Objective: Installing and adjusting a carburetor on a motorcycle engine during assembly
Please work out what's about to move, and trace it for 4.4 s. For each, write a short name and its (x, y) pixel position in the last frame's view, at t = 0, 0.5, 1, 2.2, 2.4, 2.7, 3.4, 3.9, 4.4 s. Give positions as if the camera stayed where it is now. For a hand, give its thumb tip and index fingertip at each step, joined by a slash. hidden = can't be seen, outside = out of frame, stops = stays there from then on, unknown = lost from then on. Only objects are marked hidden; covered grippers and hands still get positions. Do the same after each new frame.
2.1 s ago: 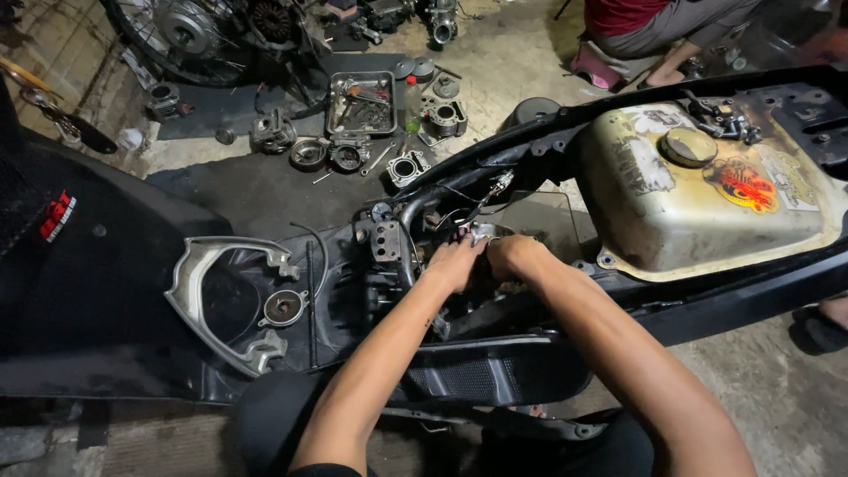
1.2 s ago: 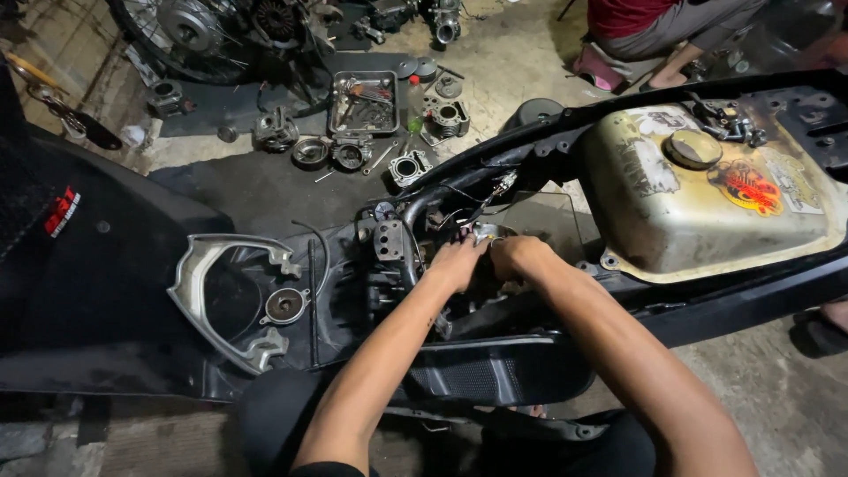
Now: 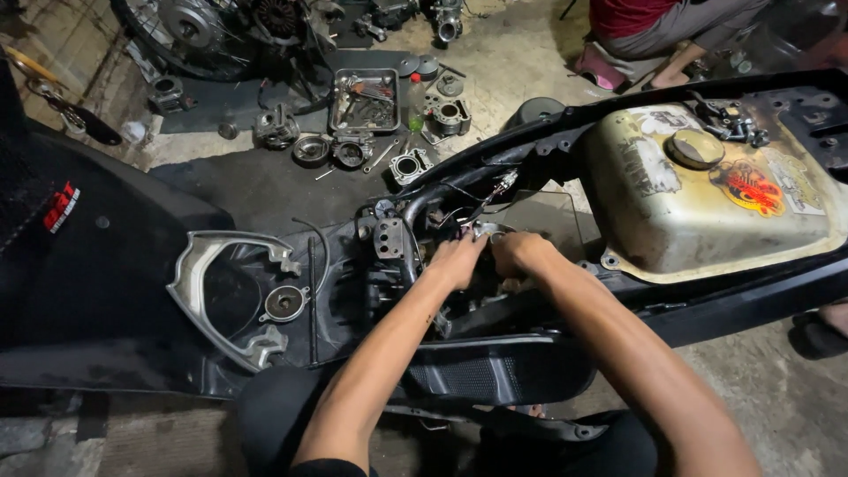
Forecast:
silver carburetor with flared intake: (482, 274) (483, 257) (485, 253) (487, 243) (484, 244) (482, 242) (479, 238) (464, 235) (476, 233)
left hand: (460, 269)/(485, 237) (465, 265)/(478, 228) (464, 262)/(476, 226) (470, 261)/(470, 236) (469, 262)/(467, 235) (468, 259)/(467, 239) (473, 258)/(463, 242) (466, 256)/(457, 231) (475, 251)/(466, 237)
right hand: (495, 261)/(507, 265) (507, 264)/(513, 256) (510, 254)/(512, 252) (509, 255)/(513, 240) (505, 249)/(511, 237) (504, 242)/(512, 235) (500, 243)/(508, 237) (503, 246)/(508, 230) (503, 240)/(513, 228)

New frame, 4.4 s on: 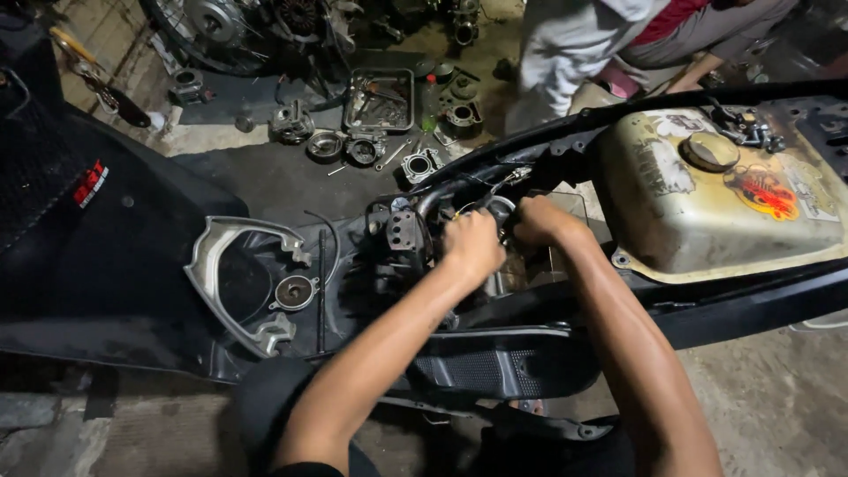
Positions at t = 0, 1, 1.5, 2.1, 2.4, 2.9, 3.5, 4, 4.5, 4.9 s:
silver carburetor with flared intake: (489, 228) (488, 227) (491, 229) (486, 229) (482, 229) (491, 224) (476, 229) (476, 229) (480, 221) (487, 206)
left hand: (488, 244)/(480, 231) (483, 243)/(472, 226) (492, 240)/(475, 228) (483, 239)/(473, 227) (482, 246)/(470, 229) (494, 246)/(478, 224) (487, 244)/(469, 221) (487, 245)/(471, 217) (495, 236)/(476, 224) (499, 233)/(473, 193)
right hand: (515, 236)/(525, 225) (522, 234)/(525, 223) (522, 236)/(525, 226) (521, 233)/(526, 220) (522, 235)/(527, 222) (519, 232)/(528, 220) (518, 228)/(524, 221) (524, 223)/(529, 210) (528, 218)/(532, 205) (524, 214)/(534, 204)

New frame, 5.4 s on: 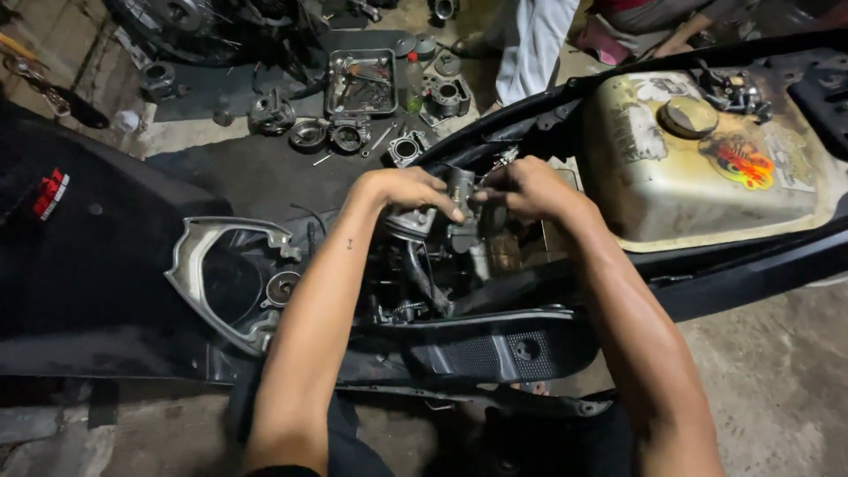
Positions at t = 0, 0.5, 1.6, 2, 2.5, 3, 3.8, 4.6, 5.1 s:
silver carburetor with flared intake: (447, 212) (463, 191) (454, 198) (461, 184) (448, 208) (454, 192) (449, 184) (461, 154) (437, 202)
beige fuel hose: (485, 193) hidden (490, 187) (488, 189) (485, 192) (489, 180) (490, 178) (493, 165) (482, 183)
left hand: (460, 221)/(447, 204) (477, 218)/(446, 183) (458, 215)/(450, 181) (475, 213)/(448, 173) (455, 224)/(444, 193) (462, 211)/(445, 184) (459, 200)/(447, 170) (448, 170)/(455, 142) (446, 205)/(419, 188)
right hand: (487, 200)/(492, 193) (507, 202)/(518, 188) (501, 199)/(512, 189) (502, 192)/(513, 185) (491, 200)/(495, 192) (504, 197)/(513, 186) (493, 180)/(500, 184) (495, 163)/(495, 163) (485, 183)/(492, 188)

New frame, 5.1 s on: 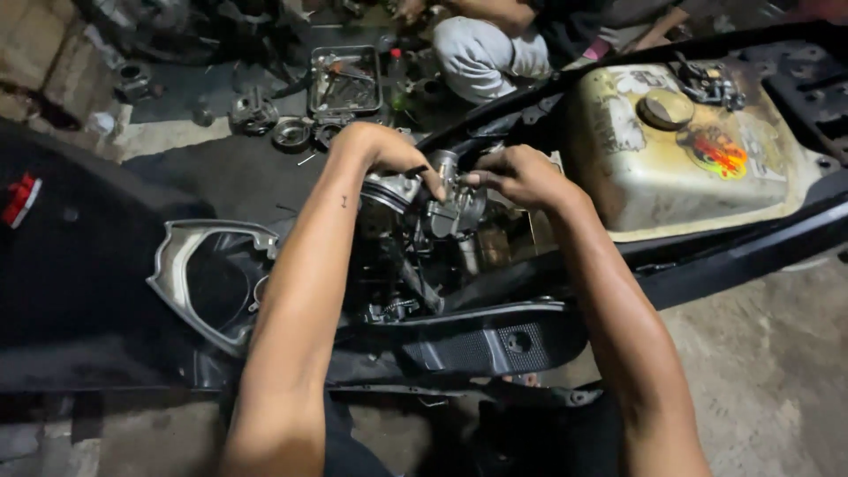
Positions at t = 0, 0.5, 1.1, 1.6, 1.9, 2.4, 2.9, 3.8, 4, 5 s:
silver carburetor with flared intake: (427, 199) (391, 168) (345, 144) (326, 233) (346, 243) (386, 248) (392, 251) (386, 253) stops
beige fuel hose: (472, 179) (486, 162) (474, 178) (512, 189) (561, 204) stops
left hand: (436, 201)/(408, 184) (387, 185)/(379, 175) (354, 164)/(341, 157) (290, 232)/(320, 231) (315, 243)/(343, 247) (358, 253)/(379, 253) (365, 250)/(391, 262) (357, 248)/(384, 261) stops
right hand: (473, 180)/(480, 185) (499, 179)/(507, 165) (486, 188)/(490, 167) (500, 208)/(488, 178) (484, 257)/(469, 188) (512, 234)/(551, 153) (521, 249)/(524, 173) (519, 250)/(526, 175) (516, 246)/(527, 175) (512, 248)/(522, 178)

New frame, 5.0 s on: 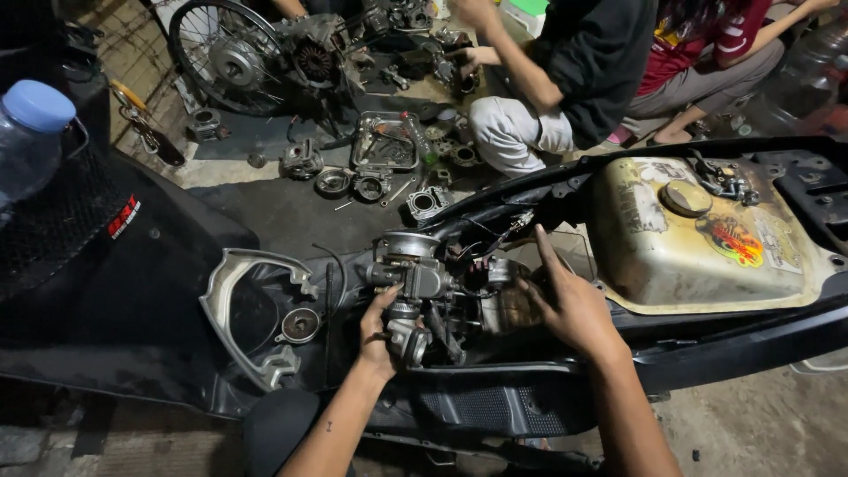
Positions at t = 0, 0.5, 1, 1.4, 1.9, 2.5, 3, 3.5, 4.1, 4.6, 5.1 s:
silver carburetor with flared intake: (411, 286) (411, 282) (409, 281) (405, 278) (386, 286) (359, 297) (398, 312) (413, 314) (436, 296) (433, 307) (416, 301)
left hand: (387, 274)/(414, 294) (384, 276)/(406, 286) (382, 276)/(404, 289) (373, 278)/(401, 286) (358, 294)/(385, 287) (336, 301)/(347, 301) (367, 304)/(369, 311) (413, 331)/(426, 313) (414, 321)/(415, 294) (423, 331)/(408, 299) (415, 327)/(417, 318)
right hand: (529, 290)/(541, 228) (530, 287)/(546, 225) (531, 288)/(547, 226) (520, 304)/(514, 265) (508, 321)/(511, 290) (531, 327)/(518, 291) (485, 317)/(479, 284) (447, 343)/(452, 288) (455, 336)/(457, 280) (458, 329)/(464, 276) (432, 347)/(445, 277)

